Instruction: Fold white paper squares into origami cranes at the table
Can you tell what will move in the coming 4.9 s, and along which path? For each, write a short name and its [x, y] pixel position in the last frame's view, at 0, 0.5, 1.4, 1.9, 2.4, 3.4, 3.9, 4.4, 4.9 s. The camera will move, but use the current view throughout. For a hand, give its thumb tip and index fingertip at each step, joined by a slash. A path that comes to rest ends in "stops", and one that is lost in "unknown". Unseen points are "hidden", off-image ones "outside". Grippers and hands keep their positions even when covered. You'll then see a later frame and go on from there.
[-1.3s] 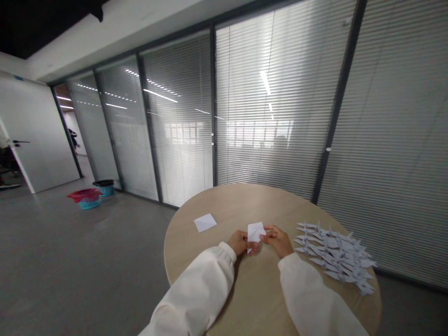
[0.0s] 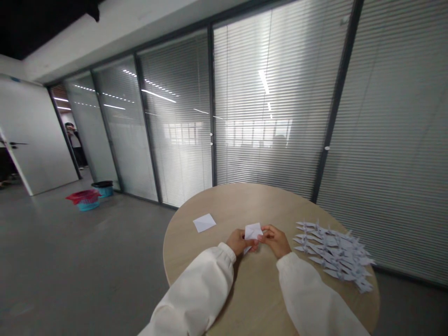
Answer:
partly folded white origami paper: [253, 231] [257, 228] [259, 225] [256, 228] [256, 228] [256, 233] [254, 235] [258, 241] [259, 232]
left hand: [259, 243]/[256, 245] [258, 239]/[255, 244] [257, 238]/[255, 237] [254, 236]/[251, 221] [251, 231]/[249, 217] [249, 229]/[250, 218] [247, 225]/[249, 226] [258, 242]/[251, 223] [255, 233]/[252, 230]
right hand: [258, 237]/[259, 231] [263, 231]/[264, 227] [265, 229]/[268, 224] [264, 231]/[262, 224] [266, 229]/[262, 233] [258, 241]/[259, 226] [256, 243]/[256, 225] [260, 234]/[260, 231] [264, 230]/[268, 228]

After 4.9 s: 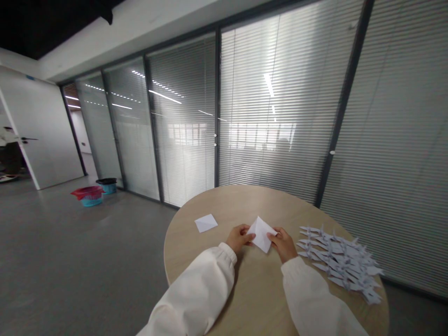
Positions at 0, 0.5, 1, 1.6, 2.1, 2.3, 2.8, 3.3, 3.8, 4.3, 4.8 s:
partly folded white origami paper: [261, 234] [259, 240] [255, 239] [251, 240] [250, 240] [250, 240] [249, 241] [254, 245] [254, 246] stops
left hand: [257, 236]/[254, 232] [256, 233]/[255, 234] [249, 225]/[253, 233] [248, 223]/[250, 232] [248, 223]/[248, 232] [248, 222]/[250, 230] [251, 228]/[248, 231] [258, 233]/[254, 235] [257, 231]/[252, 238] stops
right hand: [267, 233]/[271, 231] [264, 233]/[264, 228] [265, 233]/[261, 228] [263, 240]/[254, 233] [263, 241]/[253, 236] [262, 242]/[252, 237] [259, 241]/[253, 232] [258, 238]/[256, 243] [257, 240]/[256, 244] stops

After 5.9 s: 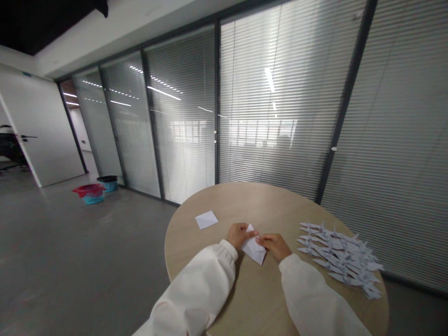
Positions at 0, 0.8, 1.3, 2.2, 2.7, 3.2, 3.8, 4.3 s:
partly folded white origami paper: [254, 246] [254, 246] [252, 244] [254, 245] [255, 245] [253, 241] [255, 239] [264, 237]
left hand: [258, 231]/[250, 236] [257, 231]/[249, 236] [257, 231]/[252, 233] [257, 229]/[252, 236] [254, 225]/[252, 235] [247, 219]/[247, 233] [248, 219]/[248, 229] [256, 227]/[254, 234]
right hand: [257, 239]/[258, 247] [256, 240]/[255, 245] [258, 240]/[257, 245] [257, 237]/[259, 244] [258, 236]/[259, 243] [259, 234]/[259, 239] [264, 231]/[263, 237] [272, 225]/[269, 228]

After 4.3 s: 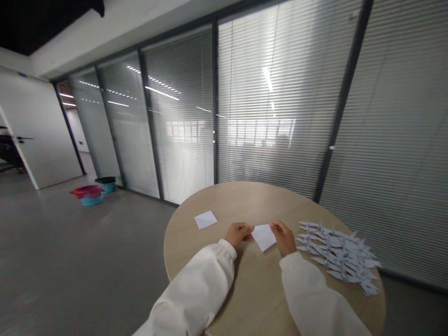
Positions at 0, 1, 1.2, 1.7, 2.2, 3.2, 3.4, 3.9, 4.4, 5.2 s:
partly folded white origami paper: [263, 236] [251, 224] [252, 226] [257, 228] [258, 230] [260, 233] [262, 231] [261, 229] stops
left hand: [255, 227]/[253, 233] [247, 219]/[245, 224] [249, 221]/[248, 226] [256, 231]/[257, 230] [261, 238]/[261, 238] [262, 239]/[262, 243] [263, 244]/[262, 241] [254, 226]/[252, 224] [250, 221]/[250, 221] [249, 220]/[250, 222]
right hand: [271, 224]/[268, 227] [261, 236]/[255, 228] [259, 236]/[255, 232] [262, 231]/[261, 233] [261, 232]/[264, 232] [261, 234]/[266, 218] [263, 232]/[266, 219] [263, 230]/[264, 225] stops

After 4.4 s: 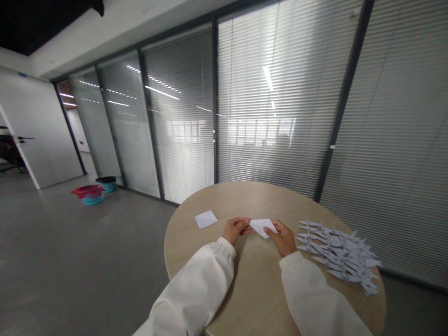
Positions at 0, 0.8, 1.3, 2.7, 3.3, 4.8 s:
left hand: [250, 220]/[250, 221] [249, 219]/[250, 221] [255, 226]/[252, 227] [248, 218]/[248, 223] [255, 224]/[252, 228] [254, 224]/[252, 230]

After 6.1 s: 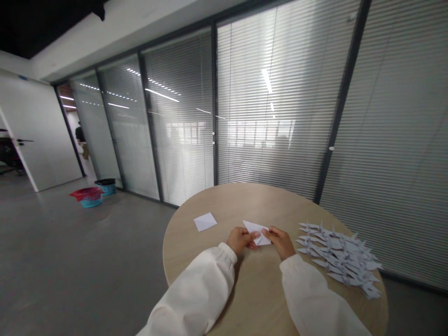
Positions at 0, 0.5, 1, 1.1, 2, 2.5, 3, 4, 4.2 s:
left hand: [259, 234]/[258, 241] [262, 237]/[260, 248] [260, 235]/[256, 248] [259, 234]/[257, 247] [258, 240]/[252, 214] [252, 227]/[253, 218] [253, 227]/[253, 231] [250, 224]/[249, 230] [247, 222]/[247, 229]

